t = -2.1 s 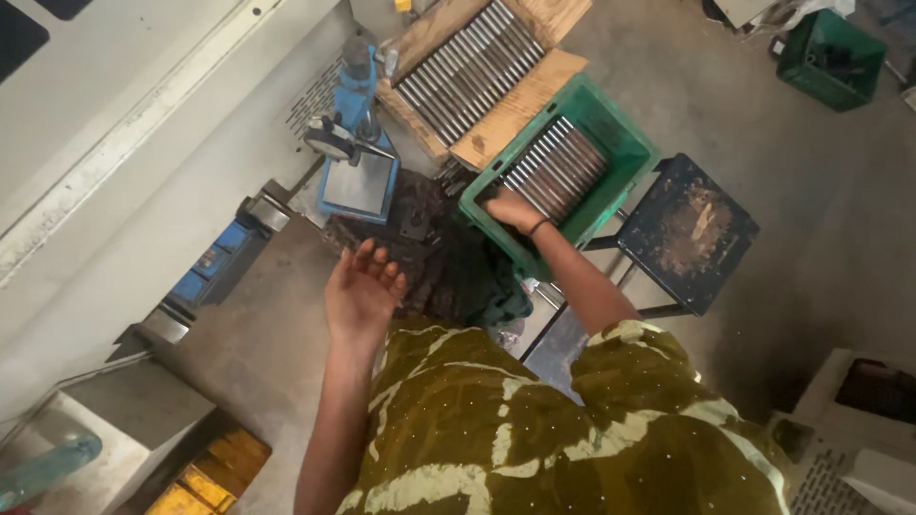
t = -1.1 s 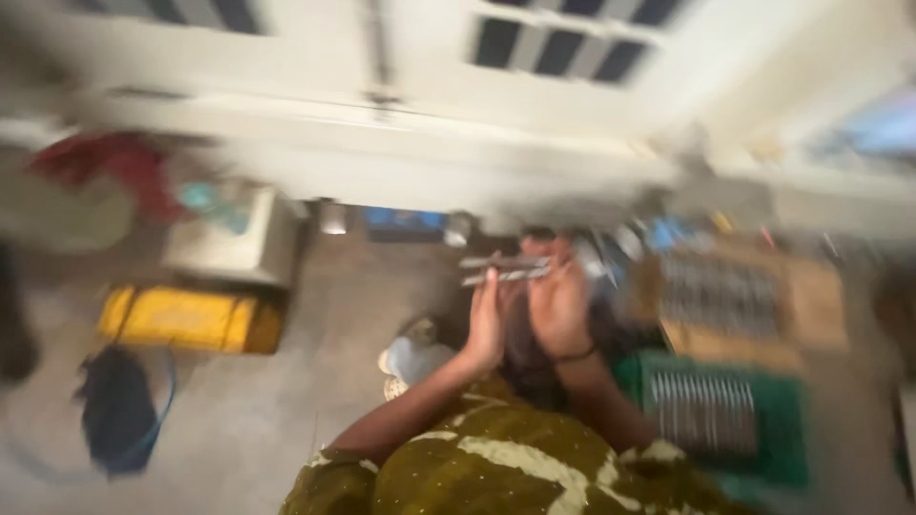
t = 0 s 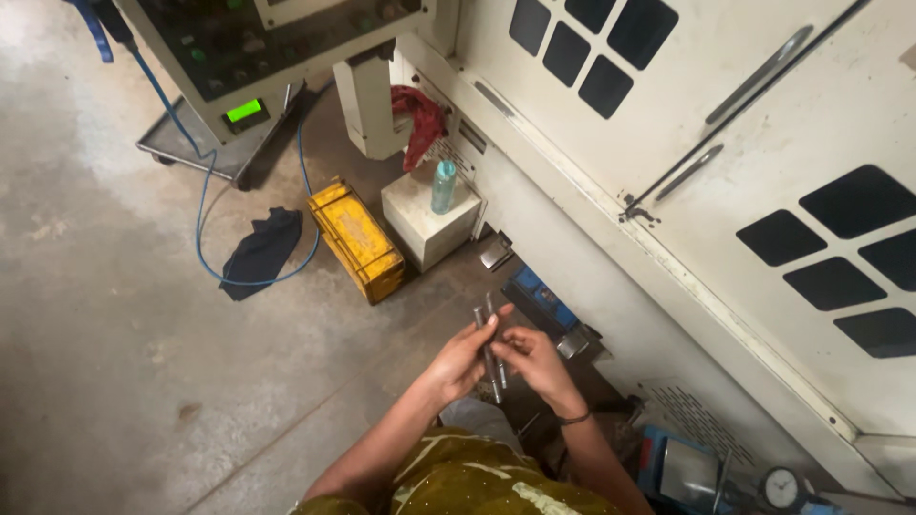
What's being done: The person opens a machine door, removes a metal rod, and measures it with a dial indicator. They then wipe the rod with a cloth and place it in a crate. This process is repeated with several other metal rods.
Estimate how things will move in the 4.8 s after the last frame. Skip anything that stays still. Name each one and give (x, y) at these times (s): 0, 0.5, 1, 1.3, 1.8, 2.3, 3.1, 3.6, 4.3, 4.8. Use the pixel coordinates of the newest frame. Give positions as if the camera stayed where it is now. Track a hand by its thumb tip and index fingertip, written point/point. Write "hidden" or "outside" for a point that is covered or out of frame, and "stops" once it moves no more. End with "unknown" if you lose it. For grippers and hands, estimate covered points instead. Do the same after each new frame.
steel rod with machined tip: (488, 355) (486, 347) (545, 338) (560, 356) (557, 365) (556, 401) (554, 433) (556, 397) (580, 372) (608, 410)
steel rod with machined tip: (497, 340) (554, 339) (624, 360) (636, 388) (642, 407) (595, 393) (604, 452) (601, 402) (651, 431) (654, 441)
left hand: (489, 318)/(510, 311) (502, 309)/(520, 312) (581, 338)/(602, 328) (596, 348)/(621, 342) (592, 356)/(619, 343) (593, 392)/(612, 381) (593, 434)/(628, 442) (593, 403)/(607, 391) (592, 386)/(616, 372) (616, 415)/(599, 384)
right hand: (498, 346)/(496, 346) (565, 341)/(541, 329) (690, 374)/(630, 354) (682, 425)/(653, 384) (645, 446)/(650, 403) (617, 399)/(612, 343) (600, 403)/(606, 374) (584, 424)/(597, 396) (599, 417)/(605, 398) (599, 419)/(613, 407)

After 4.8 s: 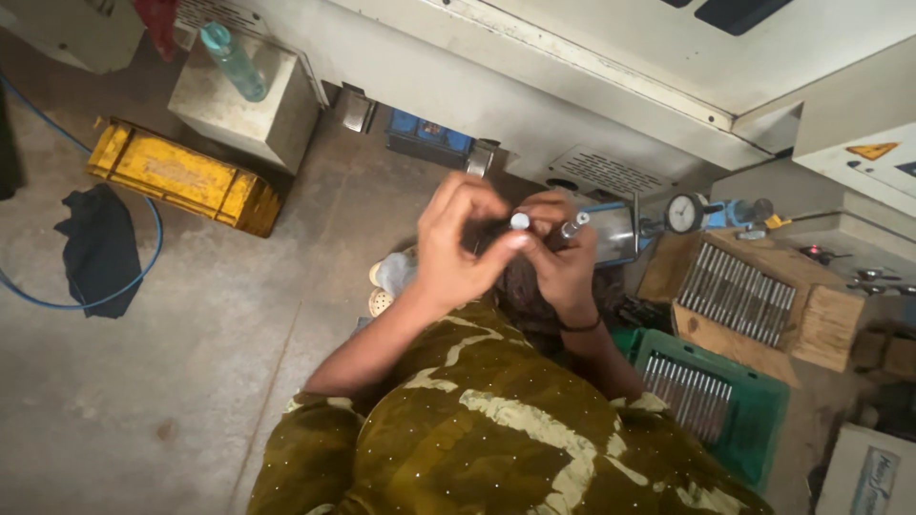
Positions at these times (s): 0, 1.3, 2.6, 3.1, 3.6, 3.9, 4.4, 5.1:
steel rod with machined tip: (518, 225) (510, 236) (536, 220) (522, 257) (522, 262) (521, 265) (507, 211) (498, 222)
steel rod with machined tip: (571, 227) (533, 261) (588, 220) (561, 209) (575, 236) (564, 249) (561, 245) (546, 246)
left hand: (526, 229)/(497, 207) (502, 228)/(496, 226) (449, 181)/(432, 131) (526, 249)/(543, 233) (527, 270)/(539, 253) (527, 260)/(538, 243) (499, 199)/(505, 152) (494, 187)/(507, 163)
right hand: (515, 235)/(524, 216) (532, 240)/(523, 215) (553, 214)/(551, 194) (547, 216)/(532, 224) (538, 236)/(532, 208) (514, 244)/(521, 213) (516, 251)/(513, 222) (500, 255)/(490, 236)

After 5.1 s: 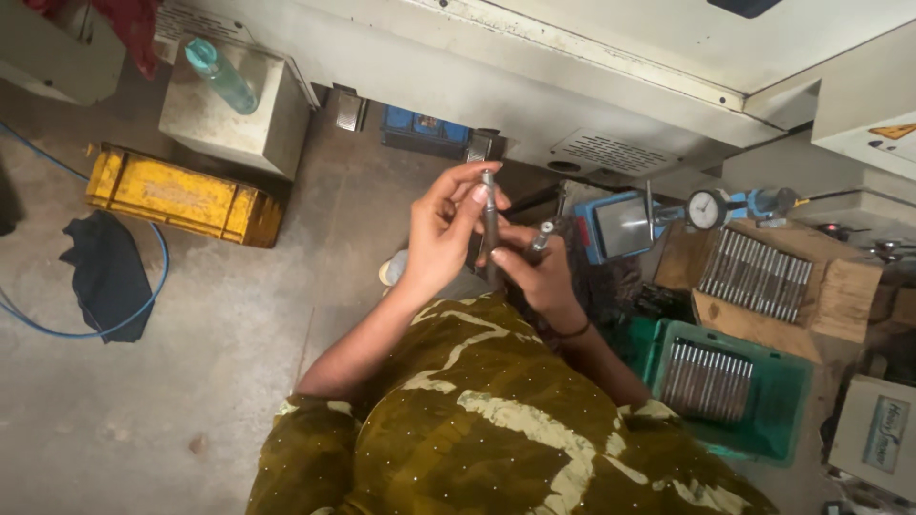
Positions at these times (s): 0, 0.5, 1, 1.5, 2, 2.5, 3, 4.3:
steel rod with machined tip: (490, 223) (493, 226) (490, 234) (519, 237) (502, 245) (529, 292) (484, 233) (460, 202)
steel rod with machined tip: (540, 242) (533, 249) (531, 238) (556, 214) (564, 246) (571, 293) (542, 260) (549, 215)
left hand: (482, 192)/(493, 166) (493, 187)/(514, 160) (479, 173)/(506, 182) (518, 233)/(538, 215) (513, 249)/(510, 232) (541, 305)/(532, 284) (494, 225)/(505, 223) (496, 195)/(491, 183)
right hand: (496, 254)/(484, 235) (492, 252)/(482, 239) (503, 253)/(482, 246) (508, 233)/(502, 218) (522, 224)/(517, 215) (532, 275)/(539, 231) (604, 231)/(533, 255) (573, 243)/(576, 215)

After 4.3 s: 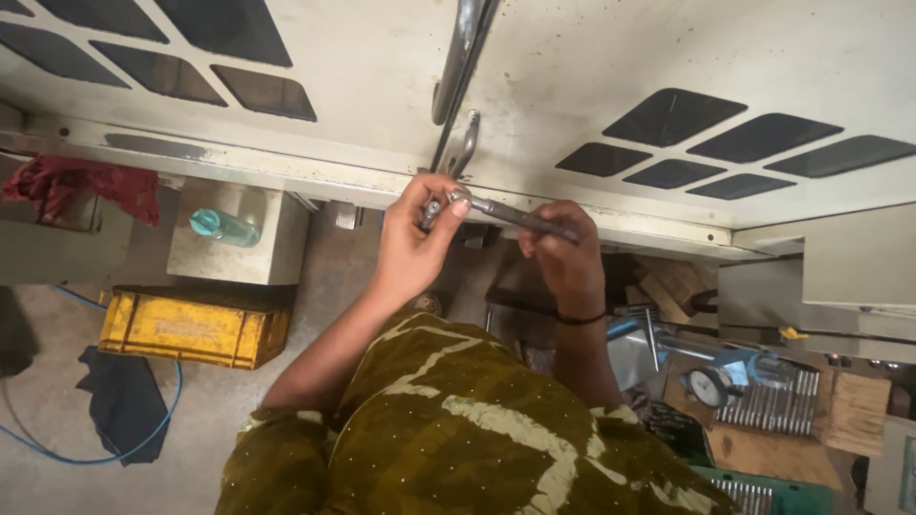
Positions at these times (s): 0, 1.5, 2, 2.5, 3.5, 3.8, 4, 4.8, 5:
steel rod with machined tip: (431, 213) (383, 243) (324, 267) (333, 262) (440, 231) (452, 226) (452, 236) (453, 213) (462, 218)
steel rod with machined tip: (518, 217) (464, 221) (405, 201) (418, 194) (525, 222) (511, 238) (511, 251) (537, 227) (557, 227)
left hand: (464, 203)/(458, 193) (423, 245)/(439, 226) (350, 237)/(373, 222) (357, 221)/(383, 208) (484, 221)/(503, 225) (504, 241)/(526, 233) (501, 250)/(522, 244) (456, 187)/(498, 159) (440, 160)/(498, 156)
right hand: (545, 242)/(545, 215) (496, 187)/(467, 201) (436, 167)/(403, 186) (456, 158)/(420, 176) (562, 201)/(519, 205) (543, 204)/(490, 229) (544, 204)/(518, 265) (586, 207)/(546, 213) (595, 213)/(561, 214)

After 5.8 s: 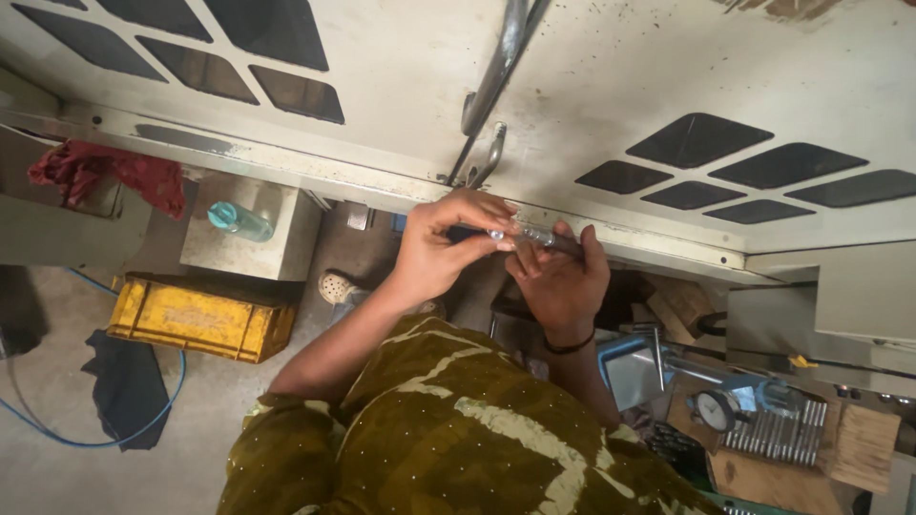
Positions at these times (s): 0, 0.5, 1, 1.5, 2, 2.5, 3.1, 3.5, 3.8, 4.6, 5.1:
steel rod with machined tip: (491, 235) (475, 204) (439, 201) (424, 214) (498, 139) (438, 136) (236, 80) (9, 32) outside outside outside
steel rod with machined tip: (550, 240) (546, 254) (534, 241) (493, 227) (517, 210) (468, 197) (449, 189) (433, 184) (360, 148) outside outside
white sliding machine door with large handle: (293, 64) (293, 64) (293, 64) (293, 64) outside outside outside outside outside outside outside
white sliding machine door with small handle: (708, 136) (708, 136) (708, 136) (708, 136) (708, 136) (708, 136) (708, 136) (708, 136) (662, 121) (572, 139) (572, 139)
left hand: (503, 243)/(499, 230) (478, 208)/(494, 201) (482, 189)/(481, 171) (470, 200)/(488, 181) (525, 141)/(515, 133) (459, 129)/(471, 119) (257, 37)/(255, 42) outside/(26, 4) outside outside outside
right hand: (591, 229)/(560, 227) (595, 246)/(555, 244) (544, 247)/(524, 230) (543, 221)/(499, 214) (557, 219)/(521, 197) (515, 208)/(475, 188) (482, 187)/(441, 176) (464, 182)/(424, 174) (396, 144)/(360, 142) outside outside

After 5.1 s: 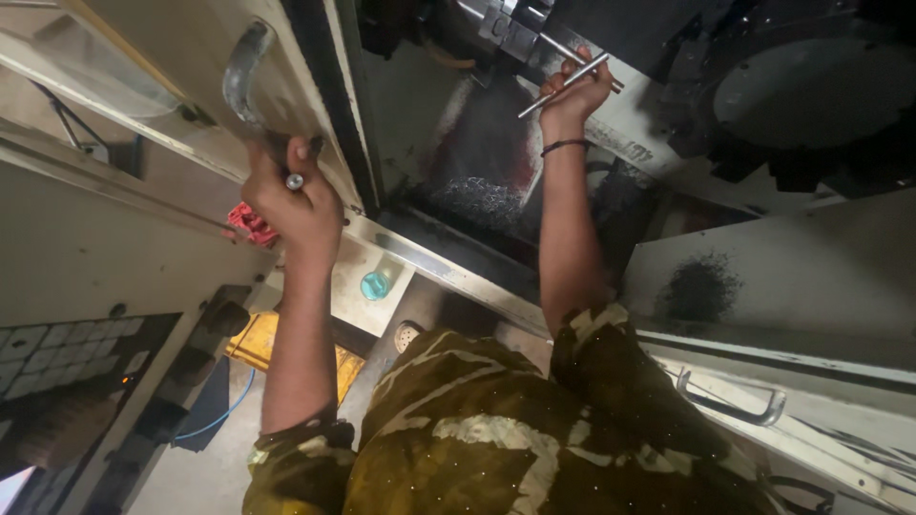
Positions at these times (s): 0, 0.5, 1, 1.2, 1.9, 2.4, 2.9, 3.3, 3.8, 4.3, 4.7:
steel rod with machined tip: (295, 182) (294, 181) (289, 177) (288, 178) (286, 183) (279, 180) (278, 183) (282, 185) (274, 168) (462, 276) (614, 344)
steel rod with machined tip: (580, 61) (562, 42) (560, 36) (558, 37) (554, 37) (556, 35) (555, 36) (553, 36) (562, 40) hidden hidden
shiny finished steel rod: (564, 86) (537, 71) (552, 91) (549, 95) (544, 103) (545, 102) (543, 100) (542, 101) (578, 154) (743, 423) (694, 382)
white sliding machine door with large handle: (186, 93) (182, 90) (177, 88) (181, 88) (165, 91) (165, 72) (161, 77) (159, 77) (153, 42) (353, 95) (519, 177)
white sliding machine door with small handle: (837, 426) (837, 426) (837, 426) (837, 426) (837, 426) (837, 426) (837, 426) (837, 426) (837, 426) (837, 426) outside
left hand: (296, 135)/(293, 146) (293, 133)/(292, 142) (286, 132)/(290, 135) (285, 132)/(288, 133) (280, 139)/(284, 141) (279, 140)/(270, 127) (276, 141)/(283, 152) (277, 142)/(283, 143) (276, 135)/(270, 130) (479, 246)/(477, 234) (647, 321)/(631, 304)
right hand: (614, 47)/(584, 37) (584, 5)/(540, 24) (609, 34)/(577, 17) (605, 39)/(577, 18) (594, 47)/(572, 25) (590, 40)/(568, 26) (593, 41)/(569, 25) (592, 43)/(569, 25) (610, 130)/(574, 107) (743, 407)/(735, 402) (689, 376)/(662, 385)

